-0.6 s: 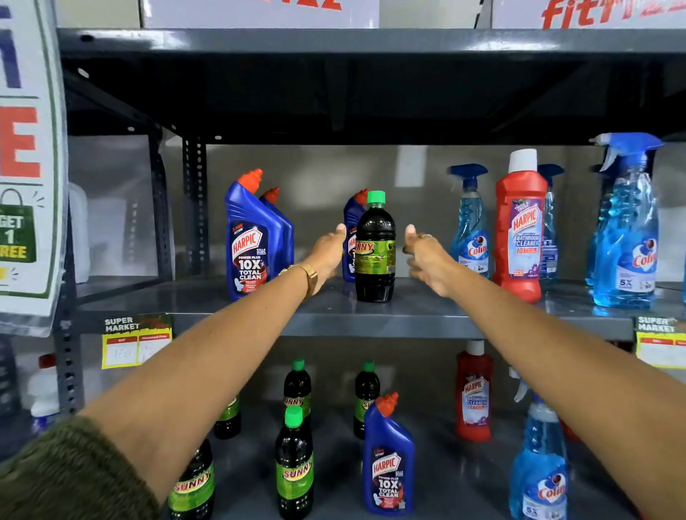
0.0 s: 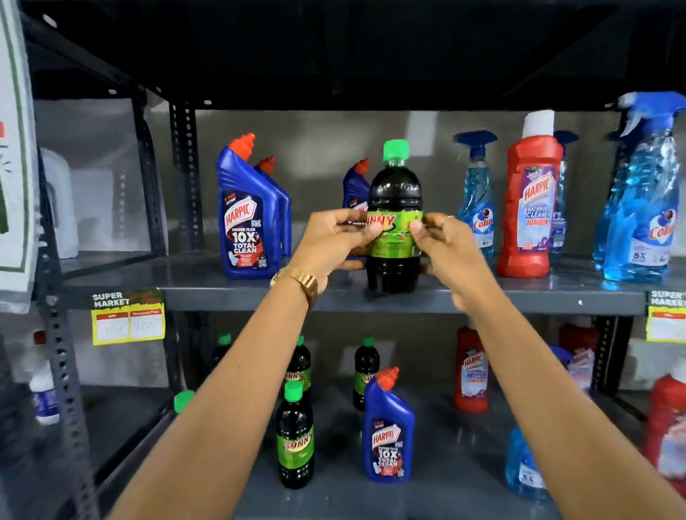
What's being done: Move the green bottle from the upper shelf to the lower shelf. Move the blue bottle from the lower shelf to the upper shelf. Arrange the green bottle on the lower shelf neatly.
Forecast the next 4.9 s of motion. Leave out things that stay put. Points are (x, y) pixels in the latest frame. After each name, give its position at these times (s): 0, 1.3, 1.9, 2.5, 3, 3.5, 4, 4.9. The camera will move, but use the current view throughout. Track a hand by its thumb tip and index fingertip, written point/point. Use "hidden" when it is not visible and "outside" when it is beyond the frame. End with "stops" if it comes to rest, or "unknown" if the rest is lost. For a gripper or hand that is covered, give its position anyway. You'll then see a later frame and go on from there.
dark Sunny bottle with green cap and label: (393, 223) (440, 432) (440, 432) (440, 432) (440, 432) (440, 432) (440, 432) (377, 436)
blue Harpic toilet cleaner bottle: (388, 429) (388, 429) (395, 453) (424, 240) (367, 214) (369, 211) (372, 232) (372, 232)
left hand: (381, 229)/(376, 221) (412, 449)/(403, 448) (397, 479)/(378, 462) (409, 275)/(403, 258) (357, 229)/(352, 225) (361, 229)/(353, 224) (410, 387)/(410, 366) (366, 445)/(362, 437)
right hand: (411, 223)/(403, 222) (460, 469)/(467, 454) (414, 494)/(422, 473) (444, 285)/(452, 270) (376, 234)/(385, 225) (380, 233)/(387, 225) (452, 391)/(456, 373) (385, 461)/(385, 445)

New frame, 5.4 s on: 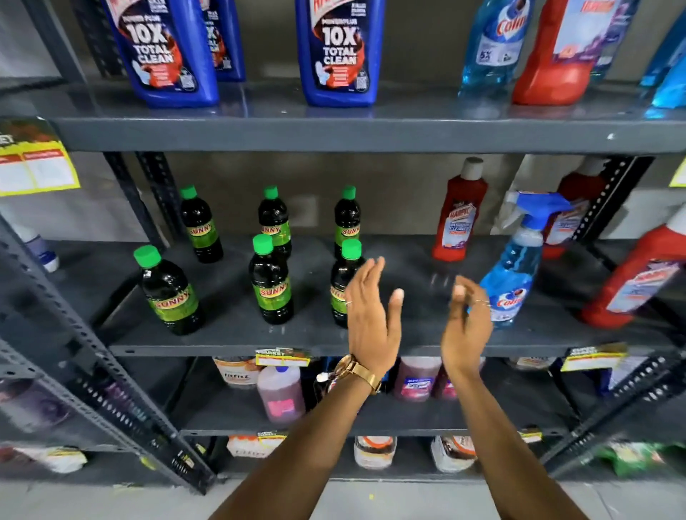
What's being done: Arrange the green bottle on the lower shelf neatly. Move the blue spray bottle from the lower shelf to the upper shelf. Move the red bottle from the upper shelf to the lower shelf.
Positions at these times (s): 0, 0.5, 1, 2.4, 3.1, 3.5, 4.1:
blue Colin spray bottle: (512, 270) (510, 270) (530, 295) outside stops
red Harpic bathroom cleaner bottle: (568, 32) (568, 32) (568, 32) (568, 32) outside (565, 233) (504, 270)
left hand: (396, 288)/(380, 258) (498, 290)/(488, 278) (511, 338)/(513, 324) (557, 6)/outside outside/(685, 43) (542, 273)/(541, 269) (490, 298)/(480, 293)
right hand: (459, 288)/(456, 279) (516, 294)/(511, 284) (544, 337)/(550, 319) outside outside (567, 269)/(568, 254) (511, 294)/(507, 282)

